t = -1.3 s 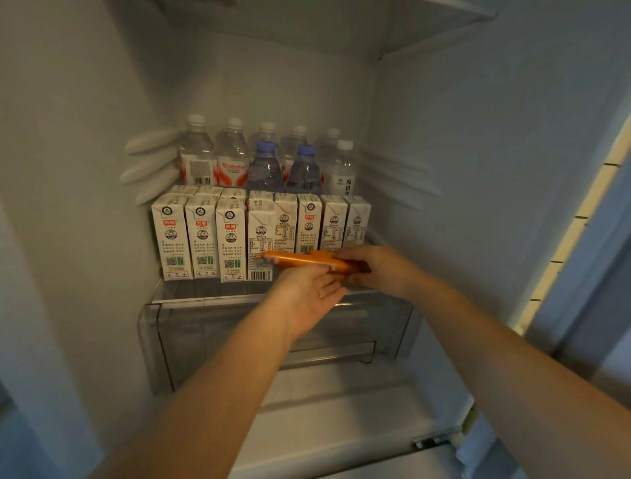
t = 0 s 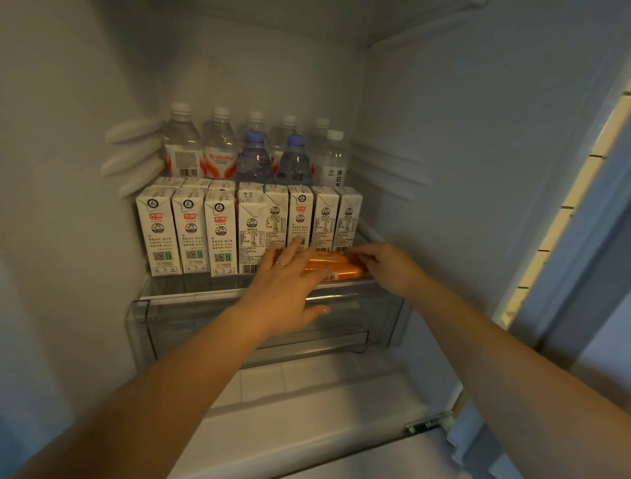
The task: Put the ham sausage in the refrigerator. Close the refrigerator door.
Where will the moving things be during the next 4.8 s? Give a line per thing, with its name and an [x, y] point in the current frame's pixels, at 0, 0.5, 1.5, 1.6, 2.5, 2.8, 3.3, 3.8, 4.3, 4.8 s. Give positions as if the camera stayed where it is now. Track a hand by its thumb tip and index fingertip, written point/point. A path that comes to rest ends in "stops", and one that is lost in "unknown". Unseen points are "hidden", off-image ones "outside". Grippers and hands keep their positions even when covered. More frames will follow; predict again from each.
orange ham sausage pack: [323, 265] [320, 265] [315, 264] [315, 265] [332, 278] [332, 278] [332, 278] [332, 278] [332, 278] hidden
white refrigerator door: [603, 341] [603, 341] [603, 341] [603, 341] [603, 341] [603, 341] [603, 341] [603, 341] outside [557, 212]
left hand: [330, 306]/[335, 259] [330, 310]/[331, 254] [329, 308]/[326, 253] [329, 307]/[326, 253] outside/[388, 424] unknown
right hand: [359, 254]/[344, 250] [331, 295]/[342, 252] [328, 296]/[330, 250] [330, 292]/[328, 248] [523, 424]/[520, 323] unknown

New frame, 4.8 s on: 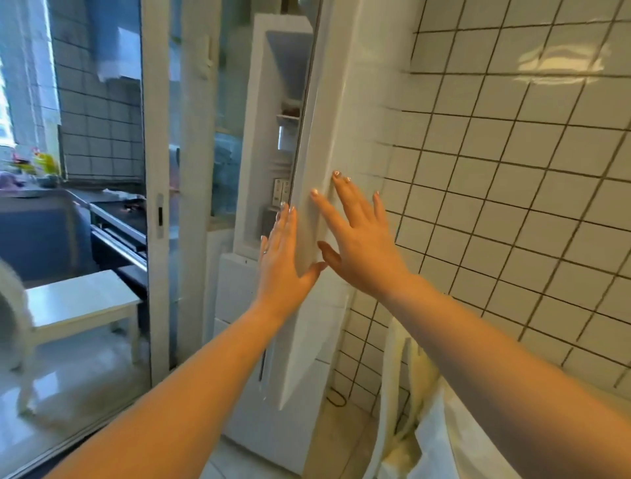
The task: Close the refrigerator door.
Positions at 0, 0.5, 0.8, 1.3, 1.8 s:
white refrigerator door: [345, 183] [316, 158] [317, 162] [326, 175] [335, 182]
left hand: [327, 257]/[291, 203] [210, 215]/[193, 180] [203, 198]/[186, 173] [214, 179]/[207, 171] [224, 177]/[222, 169]
right hand: [321, 244]/[316, 190] [229, 210]/[219, 166] [217, 206]/[207, 170] [241, 191]/[232, 165] [248, 189]/[243, 165]

